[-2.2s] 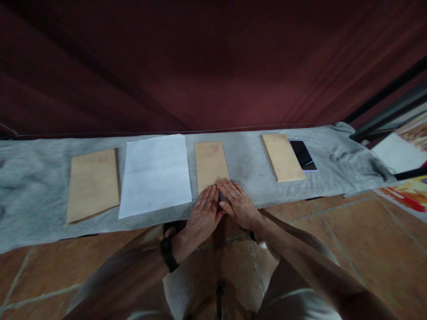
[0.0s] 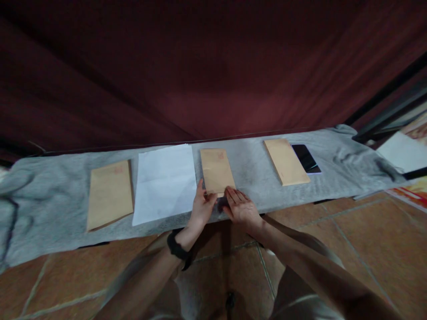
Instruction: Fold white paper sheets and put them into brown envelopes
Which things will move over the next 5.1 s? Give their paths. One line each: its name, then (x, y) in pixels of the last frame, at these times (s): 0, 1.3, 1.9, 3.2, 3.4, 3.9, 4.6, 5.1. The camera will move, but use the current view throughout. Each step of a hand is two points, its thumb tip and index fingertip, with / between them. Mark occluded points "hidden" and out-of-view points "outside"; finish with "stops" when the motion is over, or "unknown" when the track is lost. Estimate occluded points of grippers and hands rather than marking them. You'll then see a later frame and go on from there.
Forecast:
left hand: (216, 195)/(206, 179) (224, 192)/(217, 189) (218, 189)/(217, 186) (216, 190)/(215, 176) (221, 185)/(218, 171) (227, 158)/(227, 150) (230, 181)/(233, 170) (237, 201)/(242, 187)
right hand: (225, 207)/(223, 191) (228, 192)/(221, 185) (220, 206)/(217, 190) (225, 205)/(226, 187) (224, 204)/(225, 186) (222, 204)/(226, 185) (242, 189)/(234, 191) (248, 181)/(240, 184)

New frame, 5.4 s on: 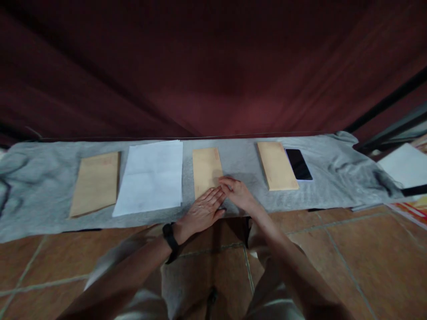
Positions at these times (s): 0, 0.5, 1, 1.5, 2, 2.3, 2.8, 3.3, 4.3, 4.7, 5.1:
left hand: (223, 211)/(226, 195) (224, 219)/(218, 195) (222, 219)/(215, 195) (219, 217)/(212, 193) (215, 217)/(207, 195) (215, 215)/(210, 193) (214, 209)/(210, 193) (217, 188)/(218, 176) (215, 163)/(210, 153) (207, 163)/(200, 153) (205, 164)/(200, 155)
right hand: (222, 185)/(215, 183) (209, 201)/(206, 186) (215, 198)/(213, 184) (223, 193)/(223, 180) (213, 196)/(212, 182) (206, 206)/(206, 188) (213, 201)/(215, 184) (214, 200)/(215, 185) (212, 200)/(215, 184) (222, 189)/(225, 178) unknown

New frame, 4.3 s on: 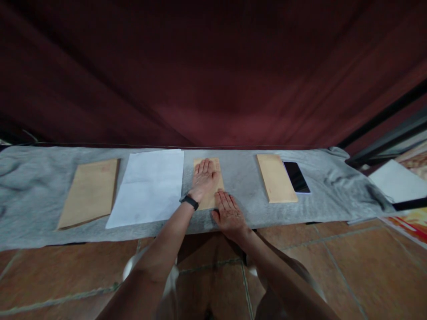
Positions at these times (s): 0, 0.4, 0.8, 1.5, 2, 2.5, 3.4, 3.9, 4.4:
brown envelope: (209, 182) (208, 182) (210, 178) (210, 178) (210, 178) (210, 179) (230, 166) (251, 158) (279, 173)
left hand: (216, 173)/(211, 163) (208, 173)/(201, 163) (207, 174)/(202, 164) (208, 184)/(207, 178) (213, 200)/(200, 176) (210, 201)/(200, 173) (233, 194)/(229, 185) (236, 192)/(232, 185) (230, 196)/(229, 192)
right hand: (213, 211)/(216, 195) (223, 200)/(226, 189) unknown

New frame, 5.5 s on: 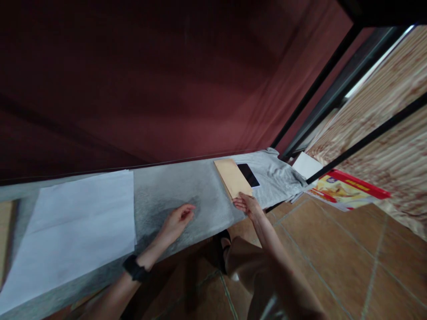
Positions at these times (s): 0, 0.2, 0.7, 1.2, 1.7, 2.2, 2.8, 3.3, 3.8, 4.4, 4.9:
white paper sheet: (80, 231) (80, 231) (80, 231) (80, 231) (83, 228) (80, 229) (91, 223) (148, 206) (175, 207) stops
left hand: (194, 214)/(196, 210) (195, 215)/(196, 211) (192, 215)/(195, 212) (124, 218)/(108, 204) (91, 229)/(75, 221) (91, 232)/(77, 223) (84, 217)/(59, 211) (125, 212)/(113, 193) (154, 212)/(147, 193) (160, 207)/(155, 192) (172, 209)/(165, 196)
right hand: (238, 193)/(237, 198) (239, 194)/(237, 200) (234, 196)/(232, 200) (180, 210)/(178, 210) (135, 220)/(135, 219) (130, 221)/(129, 222) (140, 207)/(140, 209) (180, 199)/(185, 197) (199, 196)/(200, 193) (176, 211)/(173, 199) (188, 201)/(187, 189)

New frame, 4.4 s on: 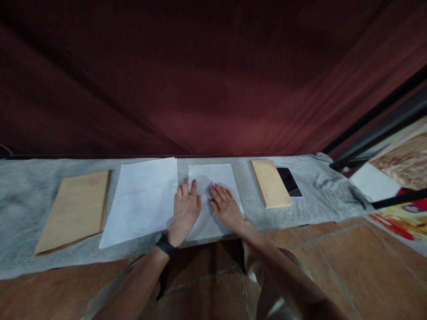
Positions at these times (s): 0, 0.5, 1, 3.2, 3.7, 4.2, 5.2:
white paper sheet: (211, 199) (212, 199) (211, 200) (210, 199) (210, 200) (209, 202) (208, 188)
left hand: (200, 196)/(196, 181) (208, 199)/(203, 186) unknown
right hand: (212, 203)/(210, 190) (223, 195)/(223, 184) (235, 187)/(234, 182) (241, 237)/(226, 212) (242, 220)/(228, 209) (243, 216)/(230, 212) (231, 188)/(235, 196)

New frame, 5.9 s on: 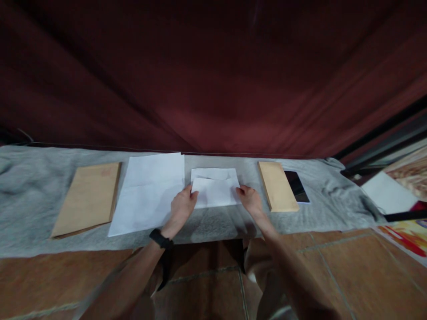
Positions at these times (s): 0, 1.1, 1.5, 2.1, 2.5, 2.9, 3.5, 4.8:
left hand: (195, 193)/(192, 193) (196, 187)/(194, 190) (194, 187)/(190, 182) (195, 188)/(191, 179) (195, 188)/(192, 179) (198, 188)/(198, 180) (214, 186)/(211, 176) (210, 186)/(208, 175)
right hand: (238, 190)/(238, 194) (237, 182)/(239, 183) (236, 181)/(239, 181) (233, 181)/(235, 173) (215, 187)/(217, 177) (215, 188)/(215, 177) (217, 187)/(215, 177) (214, 181)/(214, 172)

